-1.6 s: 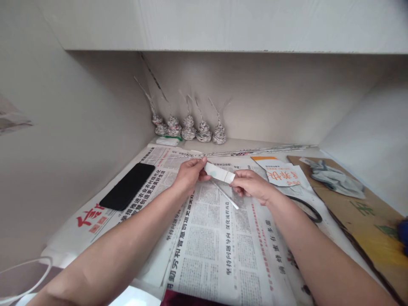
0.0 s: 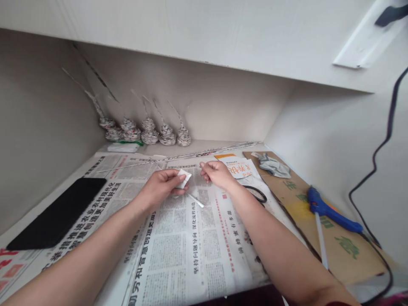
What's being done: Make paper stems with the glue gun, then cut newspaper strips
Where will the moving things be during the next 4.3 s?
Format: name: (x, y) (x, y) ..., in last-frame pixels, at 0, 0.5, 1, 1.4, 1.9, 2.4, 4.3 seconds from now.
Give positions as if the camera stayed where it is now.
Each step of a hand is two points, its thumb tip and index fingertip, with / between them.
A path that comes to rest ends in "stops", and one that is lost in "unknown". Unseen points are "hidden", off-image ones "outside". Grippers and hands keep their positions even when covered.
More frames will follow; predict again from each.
crumpled gray cloth: (273, 166) (263, 162) (266, 161) (272, 161) (273, 167) stops
left hand: (189, 177)/(189, 178) (191, 178)/(190, 181) (194, 179)/(193, 184) (193, 182)/(195, 184) (193, 182)/(193, 186) (193, 178)/(192, 180) (192, 179)/(193, 182)
right hand: (199, 164)/(201, 175) (264, 163)/(267, 164) (270, 160)/(274, 163) (277, 165)/(278, 164) (237, 164)/(241, 159) (199, 176)/(197, 174) unknown

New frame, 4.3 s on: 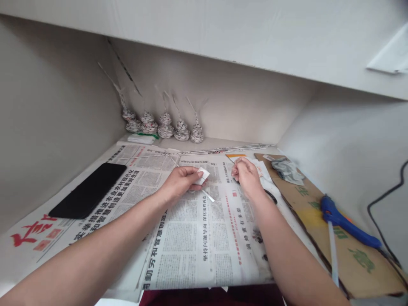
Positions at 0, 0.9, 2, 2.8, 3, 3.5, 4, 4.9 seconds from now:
left hand: (207, 173)/(207, 176) (211, 179)/(210, 182) (212, 178)/(211, 182) (210, 172)/(207, 176) (210, 173)/(204, 175) (212, 178)/(203, 178) (212, 177)/(207, 178) (211, 183)/(209, 180)

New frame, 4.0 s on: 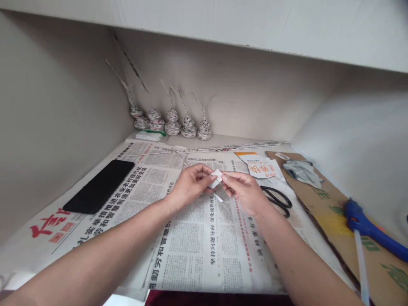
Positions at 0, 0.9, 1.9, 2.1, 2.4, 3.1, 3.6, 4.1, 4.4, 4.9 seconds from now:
left hand: (220, 177)/(214, 177) (219, 183)/(217, 179) (221, 181)/(220, 186) (221, 181)/(220, 189) (221, 182)/(218, 191) (221, 181)/(220, 189) (218, 184)/(219, 178) (221, 182)/(218, 192) stops
right hand: (222, 176)/(216, 174) (222, 175)/(220, 179) (221, 176)/(216, 176) (222, 175)/(218, 176) (220, 176)/(219, 178) (222, 175)/(218, 175) (221, 177)/(216, 177) (218, 176)/(216, 179) (217, 176)/(221, 184) (221, 177)/(216, 176)

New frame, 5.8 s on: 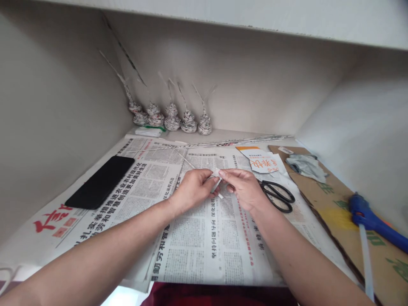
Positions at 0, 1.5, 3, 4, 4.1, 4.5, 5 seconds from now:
small white paper strip: (216, 175) (215, 176) (207, 179) (245, 212) (242, 212) (229, 181) (221, 175)
crumpled gray cloth: (307, 167) (307, 167) (297, 157) (302, 213) (303, 212) (311, 180) (315, 162)
left hand: (221, 179)/(218, 188) (225, 185)/(223, 193) (213, 163)/(224, 173) (273, 203)/(266, 205) (269, 201)/(264, 204) (241, 170)/(245, 179) (226, 177)/(229, 177)
right hand: (219, 172)/(218, 175) (217, 174)/(219, 179) (302, 147)/(302, 157) (298, 204)/(284, 202) (302, 204)/(286, 201) unknown

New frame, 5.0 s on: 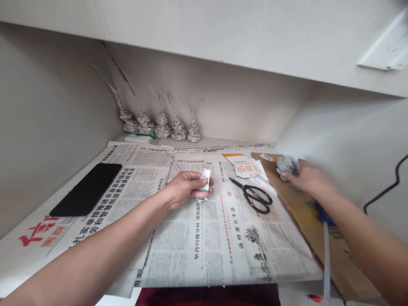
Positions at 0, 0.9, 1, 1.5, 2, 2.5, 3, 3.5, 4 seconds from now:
left hand: (209, 181)/(212, 182) (205, 174)/(203, 180) (205, 176)/(203, 181) (206, 180)/(205, 183) (208, 182)/(204, 185) (207, 180)/(206, 186) (209, 185)/(205, 188) (207, 183)/(209, 189) (211, 186)/(212, 192)
right hand: (280, 170)/(286, 168) (203, 171)/(203, 172) (204, 171)/(204, 172) (204, 172)/(203, 175) (202, 172)/(204, 177) (202, 173)/(202, 174) (201, 175)/(204, 176) (201, 175)/(202, 175) (202, 175)/(209, 179)

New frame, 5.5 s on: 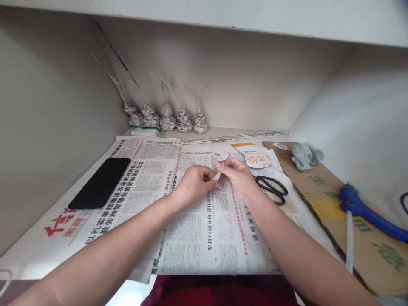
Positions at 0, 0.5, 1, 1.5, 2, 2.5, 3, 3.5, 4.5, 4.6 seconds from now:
small white paper strip: (218, 173) (217, 170) (218, 171) (218, 170) (219, 169) (221, 167) (226, 162) (215, 163) (212, 162) (212, 161)
left hand: (222, 185)/(217, 185) (221, 176)/(220, 183) (222, 182)/(222, 186) (222, 182)/(223, 185) (223, 184)/(223, 187) (223, 182)/(222, 186) (217, 172)/(217, 173) (215, 161)/(212, 160) (211, 160)/(206, 156) (210, 160)/(206, 158)
right hand: (216, 164)/(226, 170) (214, 166)/(217, 168) (213, 170)/(217, 172) (214, 172)/(216, 174) (216, 171)/(219, 174) (216, 170)/(223, 173) (218, 164)/(224, 166) (216, 163)/(222, 169) (213, 165)/(218, 172) (213, 165)/(218, 172)

